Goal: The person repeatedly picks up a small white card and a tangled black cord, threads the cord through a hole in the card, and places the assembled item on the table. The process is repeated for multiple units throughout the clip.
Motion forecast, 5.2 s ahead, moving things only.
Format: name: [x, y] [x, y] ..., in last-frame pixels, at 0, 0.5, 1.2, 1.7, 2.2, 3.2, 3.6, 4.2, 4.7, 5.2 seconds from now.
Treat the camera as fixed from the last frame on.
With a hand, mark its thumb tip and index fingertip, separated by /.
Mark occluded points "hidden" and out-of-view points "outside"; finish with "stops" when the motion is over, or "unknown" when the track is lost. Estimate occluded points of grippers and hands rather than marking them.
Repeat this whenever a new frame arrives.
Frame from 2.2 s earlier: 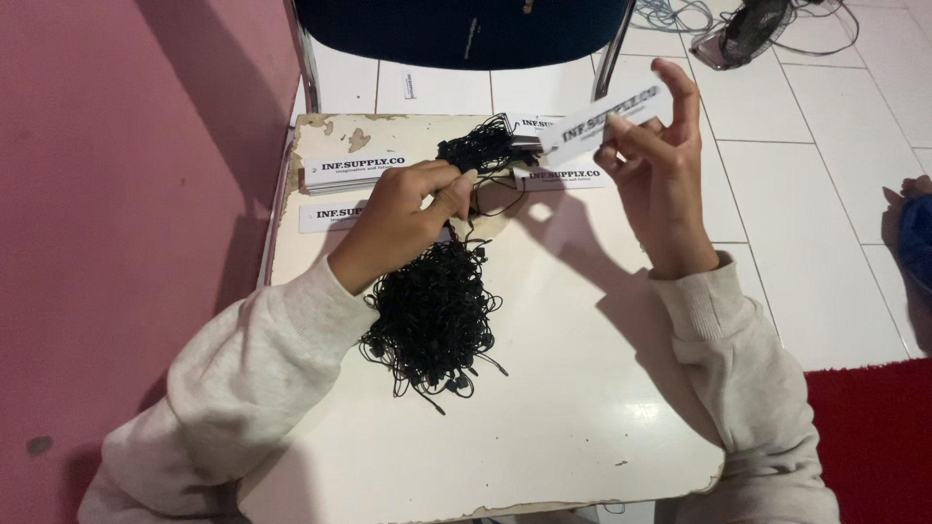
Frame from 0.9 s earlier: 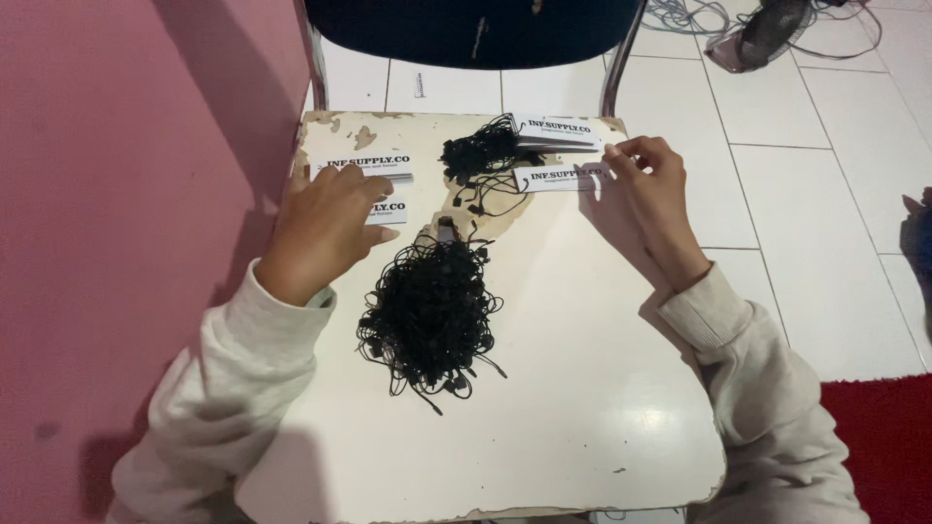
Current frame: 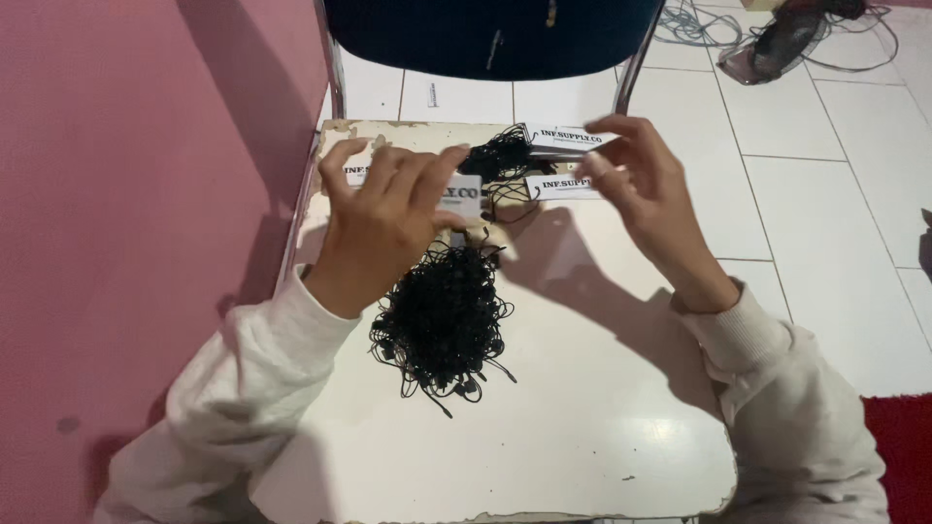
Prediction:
white printed card: [433, 196] [442, 198] [417, 187] [456, 346] [446, 215] [485, 227] [476, 225] [491, 239] [491, 235] [470, 217]
black cord: hidden hidden hidden [527, 293] [528, 258] [509, 249] [510, 249] [502, 261] [503, 259] [506, 267]
left hand: [470, 221]/[461, 145] [457, 196]/[452, 200] [454, 198]/[432, 189] [484, 336]/[464, 355] [492, 228]/[489, 264] [512, 256]/[506, 271] [508, 249]/[489, 274] [511, 270]/[499, 285] [510, 263]/[492, 283] [503, 237]/[487, 264]
right hand: [585, 163]/[589, 125] [521, 206]/[538, 145] [461, 361]/[472, 358] [589, 201]/[588, 176] [544, 258]/[536, 264] [528, 225]/[528, 237] [540, 222]/[539, 231] [526, 235]/[524, 243] [519, 243]/[519, 250] [533, 241]/[531, 251]

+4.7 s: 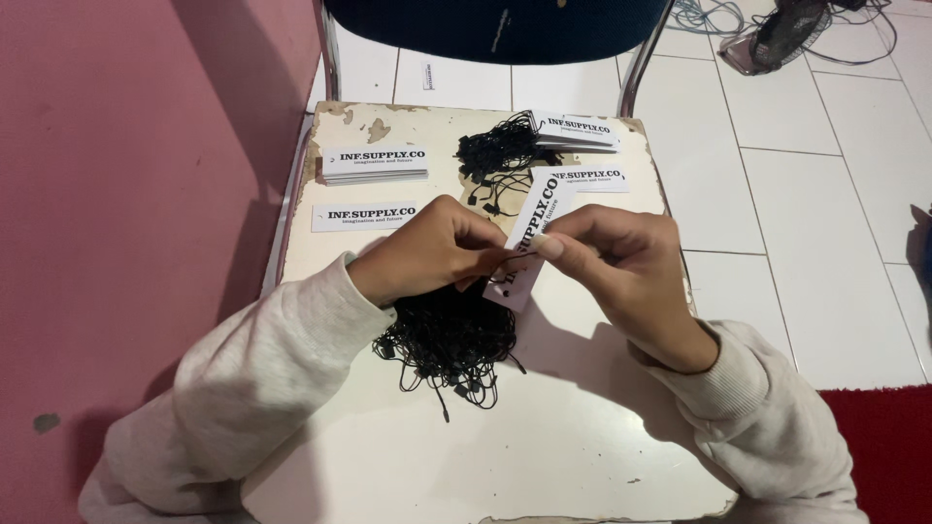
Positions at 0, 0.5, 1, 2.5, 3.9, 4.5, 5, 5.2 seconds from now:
white printed card: [529, 240] [516, 221] [513, 217] [511, 216] [523, 222] [521, 191] [526, 233] [567, 194]
black cord: [517, 258] [519, 265] [521, 269] [519, 286] [519, 237] [498, 250] [508, 239] [513, 233]
left hand: [521, 260]/[502, 281] [515, 233]/[497, 261] [509, 227]/[494, 252] [509, 227]/[490, 251] [514, 240]/[496, 266] [514, 205]/[505, 228] [522, 222]/[501, 255] [485, 207]/[480, 255]
right hand: [535, 241]/[533, 248] [549, 239]/[546, 249] [554, 246]/[550, 256] [551, 273]/[546, 279] [545, 215]/[545, 222] [543, 253]/[530, 244] [546, 209]/[536, 202] [550, 231]/[568, 178]

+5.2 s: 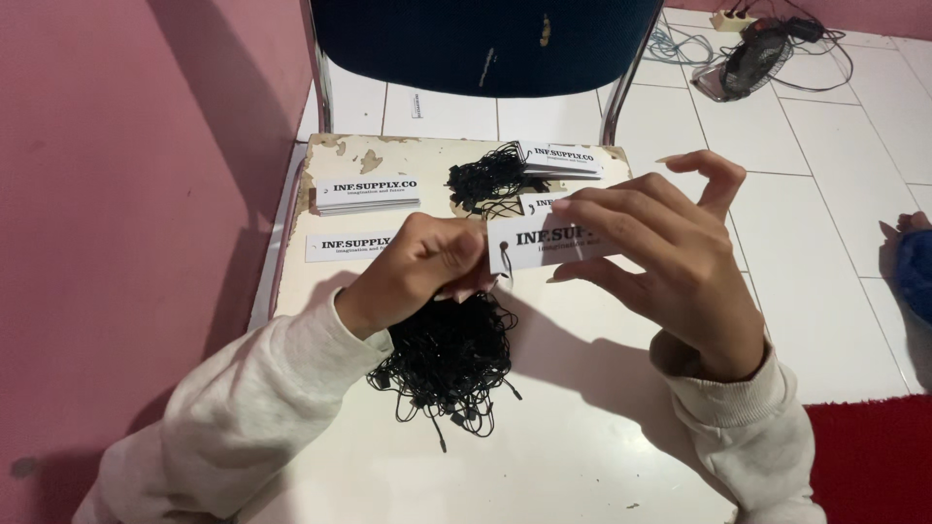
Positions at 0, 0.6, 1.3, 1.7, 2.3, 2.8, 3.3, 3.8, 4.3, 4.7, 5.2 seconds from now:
white printed card: [561, 242] [588, 220] [576, 203] [568, 209] [570, 209] stops
white printed card: [354, 246] [354, 246] [354, 246] [354, 246] [373, 253] [387, 225] [533, 254] [484, 149] [497, 176] [516, 344] [517, 317]
black cord: [505, 266] [519, 259] [503, 216] [497, 222] [497, 226] [497, 226] hidden hidden hidden hidden hidden
black cord: hidden hidden hidden hidden hidden hidden hidden hidden [482, 284] [513, 272] [490, 276]
left hand: [478, 243]/[474, 289] [516, 288]/[528, 294] [487, 216]/[470, 221] [471, 217]/[481, 205] [377, 267]/[368, 241] [389, 225]/[365, 224] [528, 234]/[500, 243] [455, 183]/[448, 198] [457, 209]/[451, 229] [470, 313]/[461, 329] [472, 293]/[459, 316]
right hand: [542, 264]/[558, 214] [559, 253]/[580, 197] [572, 215]/[568, 199] [561, 222]/[557, 201] [569, 222]/[574, 207] [572, 214]/[576, 208] [536, 252]/[520, 257] [494, 279]/[490, 280] [485, 291]/[486, 286] [578, 236]/[580, 234] [493, 286]/[482, 275]

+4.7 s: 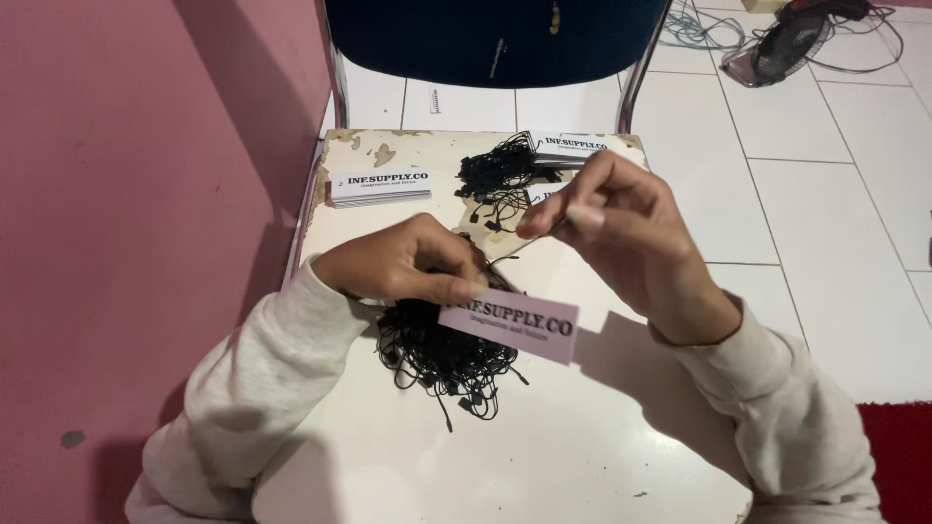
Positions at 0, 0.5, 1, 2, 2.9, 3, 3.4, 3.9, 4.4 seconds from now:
white printed card: [510, 320] [508, 294] [523, 180] [521, 179] [536, 182] [530, 180] [537, 176] [556, 172] [575, 184]
black cord: [511, 252] [493, 259] [497, 231] [486, 243] [489, 206] [485, 209] [491, 214] [498, 213] [504, 196]
left hand: [473, 295]/[465, 312] [474, 275]/[463, 298] [484, 207]/[494, 198] [481, 207]/[499, 195] [476, 221]/[487, 188] [490, 240]/[498, 226] [507, 256]/[515, 241] [508, 256]/[514, 252] [488, 189]/[481, 195]
right hand: [576, 214]/[578, 212] [496, 268]/[486, 258] [518, 232]/[513, 246] [504, 241]/[501, 251] [531, 192]/[554, 155] [528, 208]/[556, 161] [531, 210]/[552, 158] [555, 195]/[568, 150] [599, 194]/[589, 178]

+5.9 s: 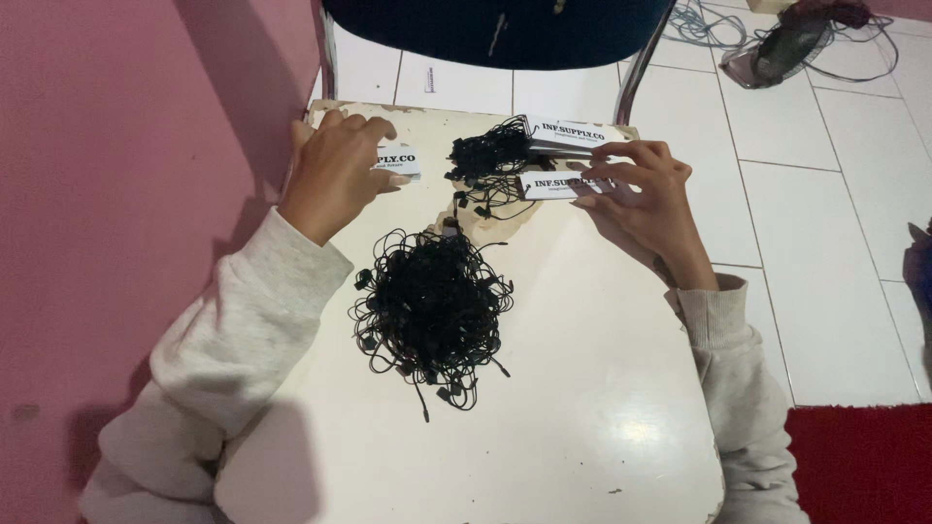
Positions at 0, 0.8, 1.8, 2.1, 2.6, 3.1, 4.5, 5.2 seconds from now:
white printed card: [379, 162] [379, 164] [359, 124] [503, 255] [428, 136] [394, 104] [480, 159] [511, 199]
left hand: [396, 181]/[389, 143] [396, 189]/[389, 157] [459, 139]/[420, 133] [498, 298]/[499, 223] [407, 139]/[411, 146] [365, 105]/[377, 119] [442, 181]/[455, 178] [467, 223]/[489, 213]
right hand: [577, 198]/[585, 178] [584, 198]/[586, 180] [598, 175]/[604, 144] [536, 248]/[530, 182] [485, 274]/[479, 264] [367, 286]/[371, 278] [507, 244]/[491, 248] [493, 239]/[482, 235]

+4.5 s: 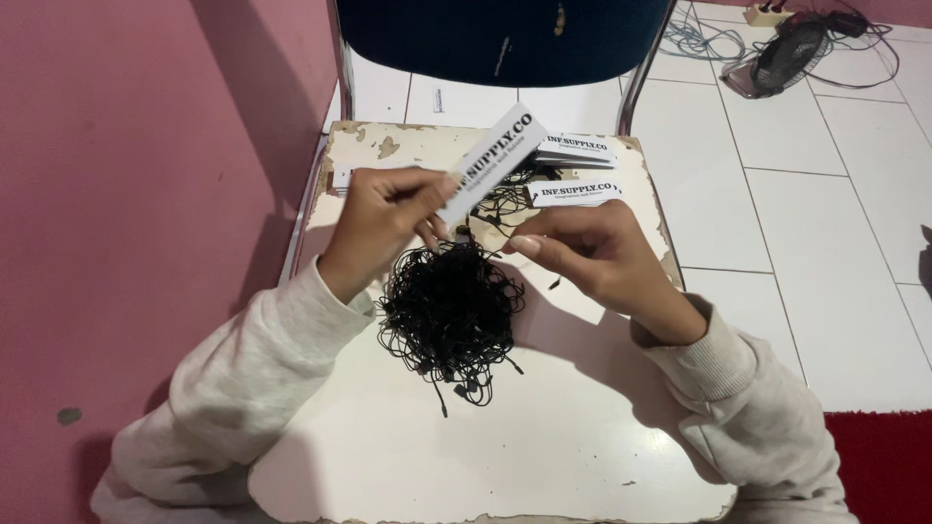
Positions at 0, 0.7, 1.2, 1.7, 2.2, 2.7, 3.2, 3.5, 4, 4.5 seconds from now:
white printed card: [489, 163] [518, 199] [517, 200] [518, 198] [536, 214] [539, 212] [597, 176] [606, 172] [576, 193] [576, 192]
black cord: [498, 227] [487, 237] [488, 236] [480, 248] [482, 250] [492, 247] [517, 224] [526, 175] [506, 201] [506, 201]
left hand: [454, 188]/[466, 185] [478, 225]/[498, 216] [477, 226]/[497, 215] [476, 226]/[494, 215] [481, 229]/[493, 212] [495, 273]/[496, 271] [505, 270]/[505, 274] [483, 195]/[478, 196] [447, 177]/[460, 164] [379, 190]/[382, 163]
right hand: [515, 241]/[501, 246] [503, 238]/[492, 235] [506, 234]/[495, 230] [505, 250]/[497, 246] [537, 216]/[508, 201] [528, 211]/[532, 189] [580, 187]/[596, 156] [611, 191]/[608, 167] [580, 221]/[576, 197] [542, 273]/[539, 269]

